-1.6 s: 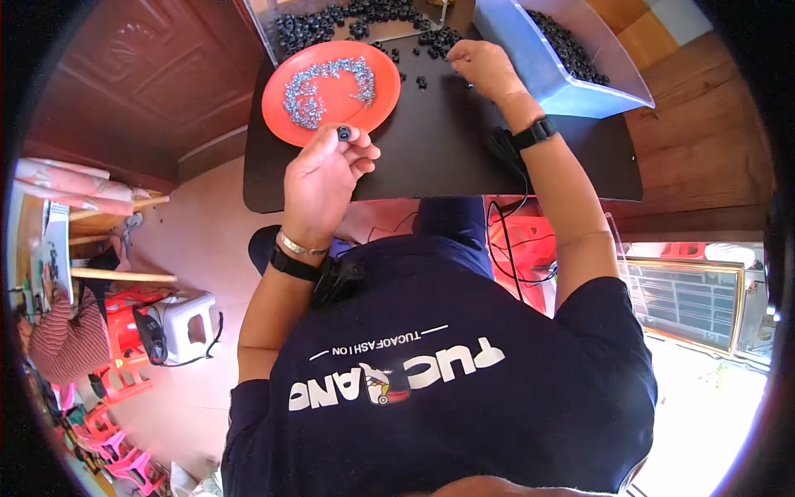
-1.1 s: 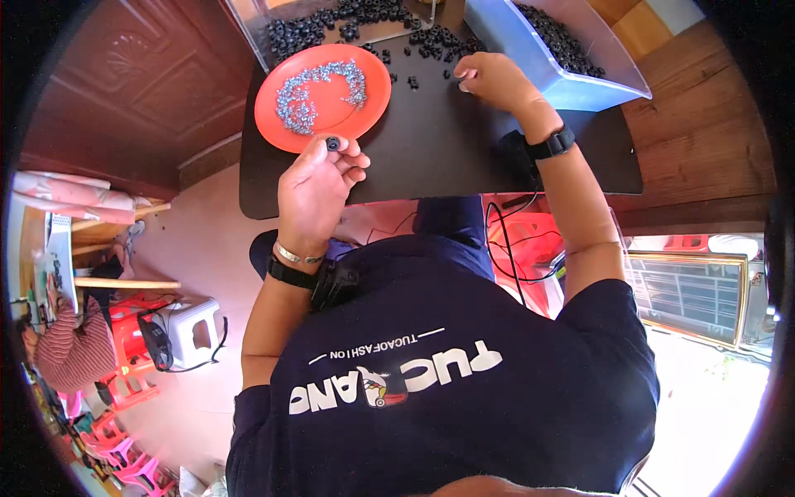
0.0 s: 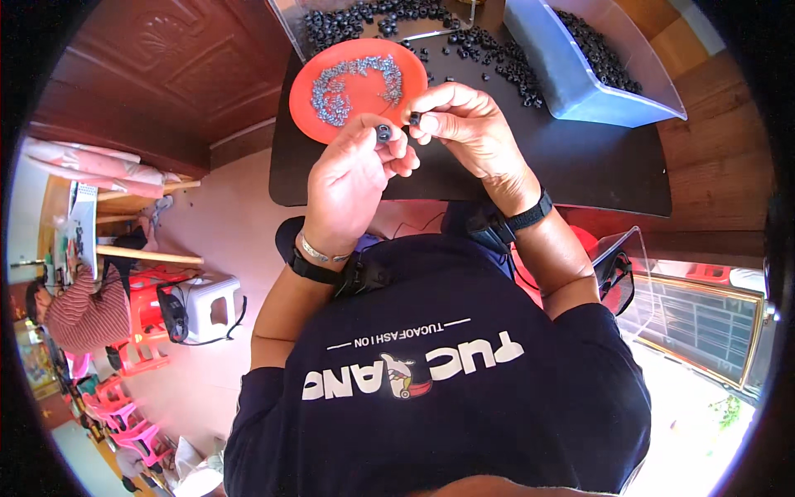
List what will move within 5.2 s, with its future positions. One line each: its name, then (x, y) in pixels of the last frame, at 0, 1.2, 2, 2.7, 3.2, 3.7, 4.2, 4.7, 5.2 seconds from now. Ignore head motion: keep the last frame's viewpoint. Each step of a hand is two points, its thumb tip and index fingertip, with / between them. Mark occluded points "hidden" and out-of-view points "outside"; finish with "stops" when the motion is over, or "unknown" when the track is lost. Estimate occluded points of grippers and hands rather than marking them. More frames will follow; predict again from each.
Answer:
small black plastic housing: (384, 132) (389, 136) (395, 135) (395, 139) (390, 128) (395, 132) (397, 129) (400, 140) (400, 139)
small black plastic cap: (415, 119) (392, 128) (395, 126) (393, 131) hidden hidden hidden hidden hidden
left hand: (355, 130)/(390, 133) (366, 131)/(386, 143) (375, 133)/(391, 139) (377, 134)/(392, 139) (369, 120)/(387, 119) (369, 125)/(397, 115) (374, 121)/(402, 111) (378, 131)/(409, 118) (380, 132)/(402, 128)
right hand: (426, 120)/(415, 108) (403, 130)/(396, 121) (404, 129)/(398, 119) (405, 133)/(396, 121) (397, 137)/(389, 111) (395, 152)/(390, 119) (396, 145)/(394, 115) (396, 152)/(393, 126) (401, 151)/(397, 125)

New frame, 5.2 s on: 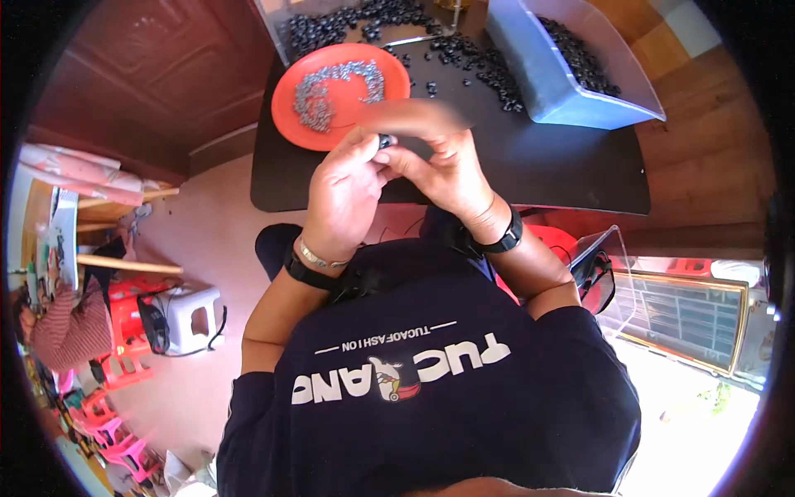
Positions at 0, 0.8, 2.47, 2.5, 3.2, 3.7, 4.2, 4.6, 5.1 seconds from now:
small black plastic housing: hidden hidden (400, 108) (399, 111) (386, 128) (371, 135) (341, 156) (315, 156) (316, 149)
left hand: (365, 135)/(387, 131) (330, 135)/(363, 128) (360, 110)/(394, 111) (361, 112)/(394, 113) (361, 126)/(391, 119) (351, 133)/(372, 127) (330, 157)/(349, 152) (303, 159)/(321, 154) (302, 151)/(323, 145)
right hand: (386, 154)/(382, 128) (582, 30)/(594, 7) (410, 123)/(400, 70) (409, 124)/(398, 74) (393, 148)/(382, 115) (379, 151)/(363, 128) (361, 134)/(346, 120) (340, 97)/(344, 90) (333, 103)/(328, 100)

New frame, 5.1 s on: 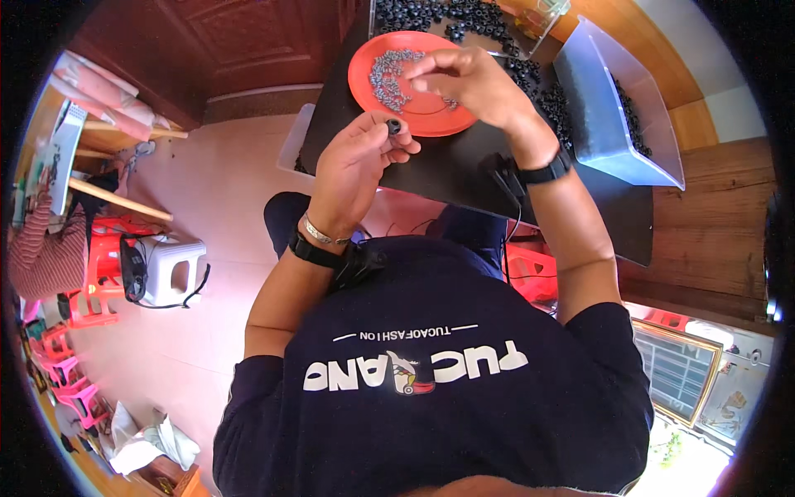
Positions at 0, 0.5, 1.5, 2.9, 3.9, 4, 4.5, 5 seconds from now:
small black plastic housing: (394, 127) (440, 122) (463, 127) (462, 139) (459, 137) (457, 134) (459, 137) (464, 135)
tiny silver metal piece: (406, 78) (442, 114) hidden (464, 129) (463, 132) (463, 132) (480, 125) (497, 118)
left hand: (381, 125)/(401, 125) (424, 116)/(447, 119) (447, 117)/(466, 119) (447, 127)/(470, 132) (445, 129)/(465, 134) (444, 127)/(463, 134) (447, 127)/(465, 136) (447, 127)/(469, 137)
right hand: (416, 88)/(409, 83) (452, 124)/(441, 112) (463, 139)/(468, 111) (475, 133)/(475, 126) (475, 136)/(478, 128) (471, 138)/(474, 128) (473, 133)/(471, 128) (501, 127)/(503, 116)

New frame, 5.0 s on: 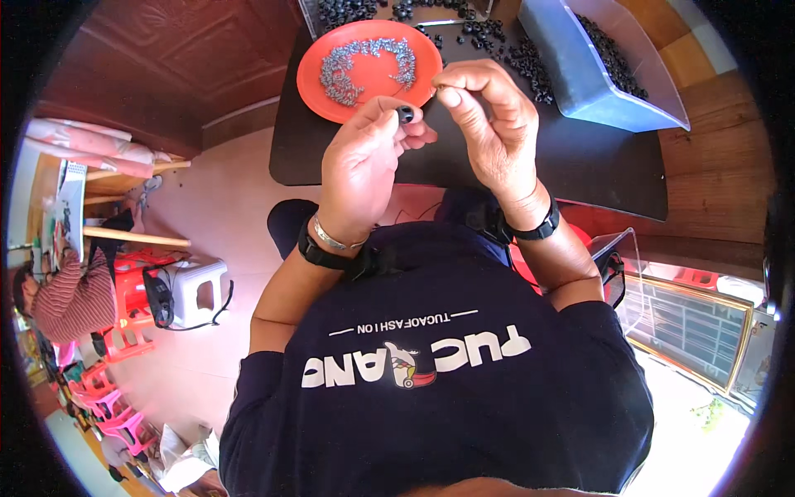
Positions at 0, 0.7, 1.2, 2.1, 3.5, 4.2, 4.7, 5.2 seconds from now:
small black plastic housing: (405, 114) (404, 105) (404, 109) (409, 115) (345, 124) (406, 113) stops
small black plastic cap: hidden hidden hidden hidden hidden (434, 94) (426, 99) (419, 104)
left hand: (384, 110)/(413, 114) (383, 97)/(404, 100) (386, 107)/(402, 112) (389, 113)/(414, 110) (328, 125)/(351, 126) (384, 113)/(413, 116) stops
right hand: (443, 95)/(442, 83) (417, 105)/(420, 99) (412, 121)/(415, 104) (421, 133)/(419, 97) (500, 65)/(501, 63) (448, 93)/(433, 83) (438, 101)/(428, 84) (431, 107)/(418, 93)

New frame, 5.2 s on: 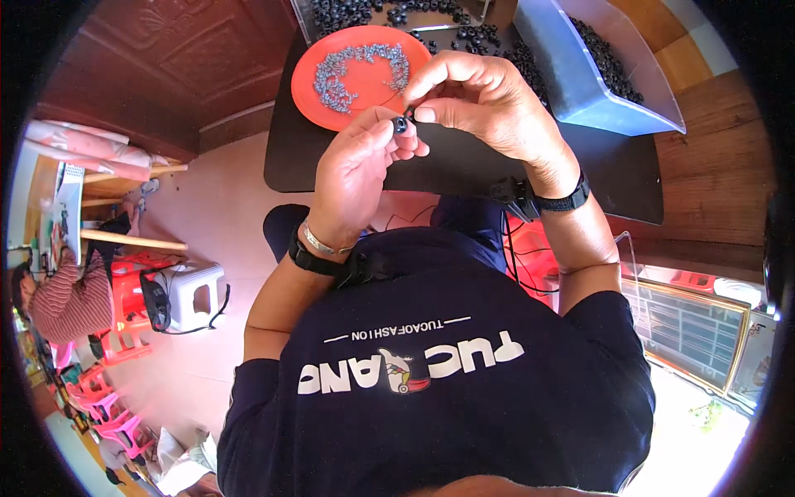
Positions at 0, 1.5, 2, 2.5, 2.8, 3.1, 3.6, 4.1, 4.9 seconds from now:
left hand: (377, 123)/(406, 123) (373, 108)/(400, 106) (379, 105)/(402, 107) (383, 109)/(399, 111) (376, 115)/(397, 112) (381, 114)/(402, 109) (358, 120)/(383, 125) (360, 128)/(383, 132) (380, 109)/(413, 116)
right hand: (422, 115)/(408, 101) (405, 131)/(400, 99) (412, 127)/(415, 100) (409, 124)/(405, 103) (404, 141)/(406, 101) (409, 135)/(407, 100) (613, 29)/(623, 7) (461, 26)/(467, 22) (437, 105)/(428, 84)

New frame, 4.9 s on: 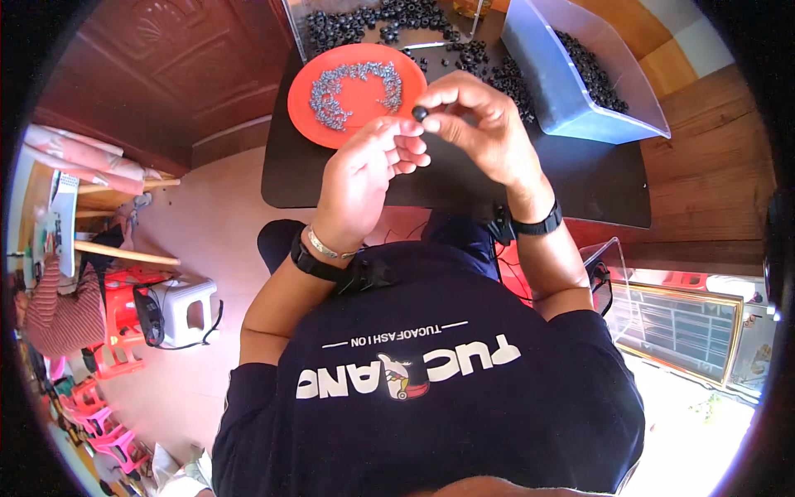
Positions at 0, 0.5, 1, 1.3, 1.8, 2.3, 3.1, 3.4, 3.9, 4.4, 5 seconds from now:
small black plastic housing: (420, 113) (398, 142) (402, 150) (400, 153) (331, 146) (333, 153) (369, 120) (376, 120) (375, 122) (368, 126) (359, 131)
tiny silver metal piece: hidden hidden hidden hidden hidden hidden (383, 80) (376, 109) (372, 117) hidden hidden
left hand: (375, 126)/(407, 133) (377, 137)/(402, 134) (382, 147)/(406, 140) (382, 151)/(405, 146) (314, 148)/(338, 147) (318, 154)/(338, 155) (350, 119)/(375, 123) (356, 116)/(377, 122) (354, 120)/(374, 122) (349, 121)/(371, 115) (342, 129)/(361, 133)
right hand: (430, 122)/(421, 102) (405, 158)/(398, 130) (404, 165)/(401, 141) (402, 169)/(399, 148) (404, 100)/(400, 91) (385, 97)/(385, 93) (391, 76)/(383, 80) (383, 106)/(377, 107) (384, 115)/(377, 110) (377, 135)/(368, 122) (445, 55)/(447, 50)

